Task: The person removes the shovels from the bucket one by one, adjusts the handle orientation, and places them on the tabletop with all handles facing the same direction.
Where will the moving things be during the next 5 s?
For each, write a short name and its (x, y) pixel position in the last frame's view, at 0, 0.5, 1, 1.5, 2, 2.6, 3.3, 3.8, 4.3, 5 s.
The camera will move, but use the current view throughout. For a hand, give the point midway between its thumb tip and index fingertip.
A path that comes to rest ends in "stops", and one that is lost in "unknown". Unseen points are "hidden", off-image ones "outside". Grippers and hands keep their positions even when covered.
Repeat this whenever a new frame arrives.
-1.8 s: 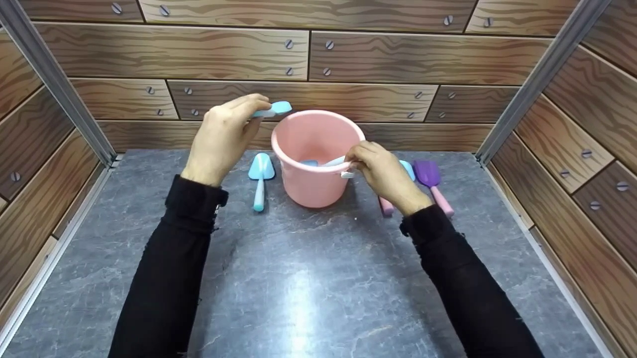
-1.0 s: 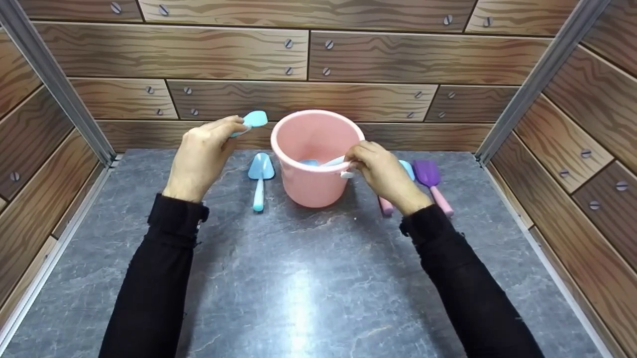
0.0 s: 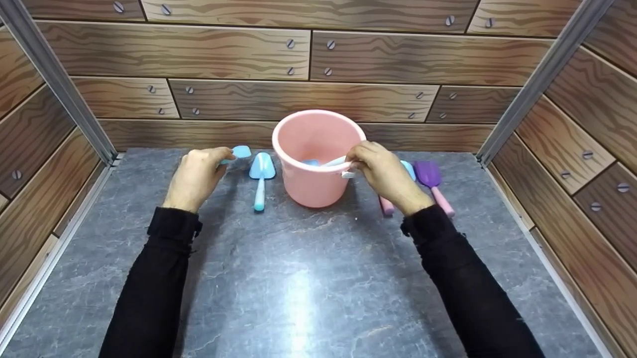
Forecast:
light blue shovel: (234, 155) (233, 166) (235, 171) (234, 173) stops
left hand: (242, 167) (243, 176) (243, 181) (243, 188) (242, 197) (244, 205) (243, 208) (245, 209) (247, 195) (261, 161)

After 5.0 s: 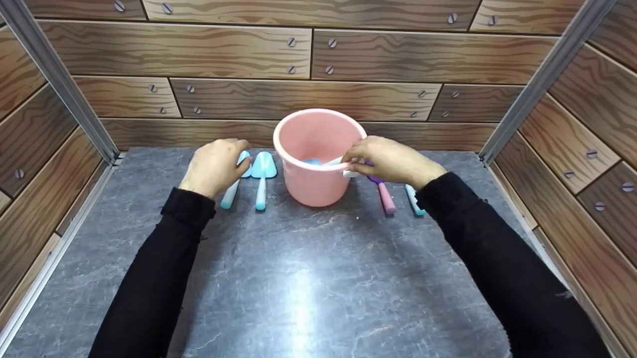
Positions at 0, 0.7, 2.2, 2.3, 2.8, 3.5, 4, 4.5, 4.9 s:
green shovel with wooden handle: hidden hidden hidden hidden hidden (332, 165) (311, 168) (305, 163) (303, 161)
left hand: (262, 161) (300, 148) (344, 181) (349, 181) (355, 182) (345, 178) (327, 163) (319, 156) (316, 149)

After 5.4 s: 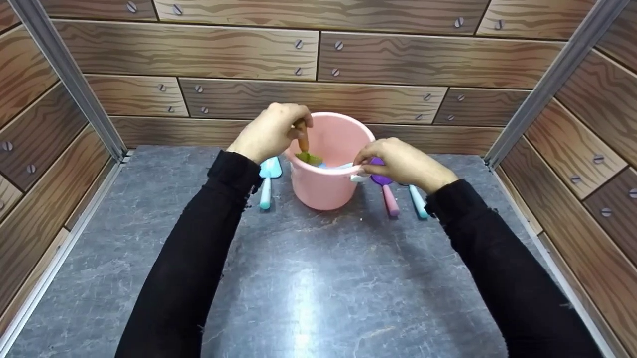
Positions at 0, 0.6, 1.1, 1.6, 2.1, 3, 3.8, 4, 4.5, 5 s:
green shovel with wooden handle: (305, 148) (300, 130) (298, 130) (280, 126) (260, 127) (228, 141) (215, 162) (214, 165) (211, 171) (213, 175)
left hand: (317, 139) (305, 128) (301, 133) (283, 138) (263, 145) (240, 157) (226, 170) (224, 175) (224, 184) (227, 195)

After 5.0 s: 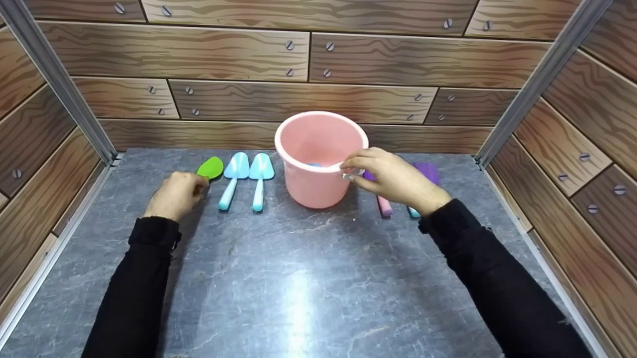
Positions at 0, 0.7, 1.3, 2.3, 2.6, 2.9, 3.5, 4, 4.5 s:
light blue shovel: (316, 164) (316, 164) (316, 164) (316, 164) (316, 164) (316, 164) (322, 174) (319, 173) (324, 152)
left hand: (219, 197) (218, 204) (237, 184) (296, 164) (312, 176) (311, 179) (314, 190) (317, 190) (314, 180)
right hand: (352, 180) (356, 179) (355, 181) (349, 186) (346, 184) (342, 179) (339, 185) (341, 185) (342, 157)

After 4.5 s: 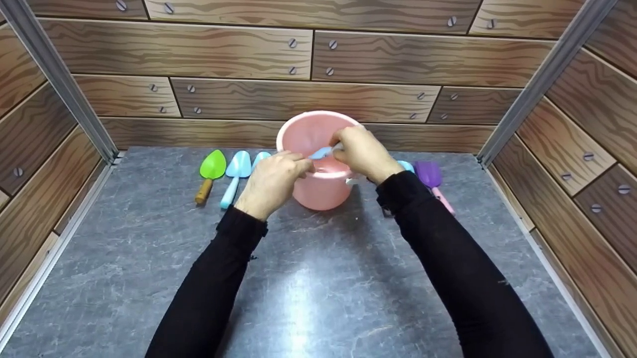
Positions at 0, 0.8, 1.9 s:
light blue shovel: (328, 151) (349, 130) (365, 171)
left hand: (317, 179) (317, 167) (317, 158)
right hand: (345, 156) (364, 140) (379, 188)

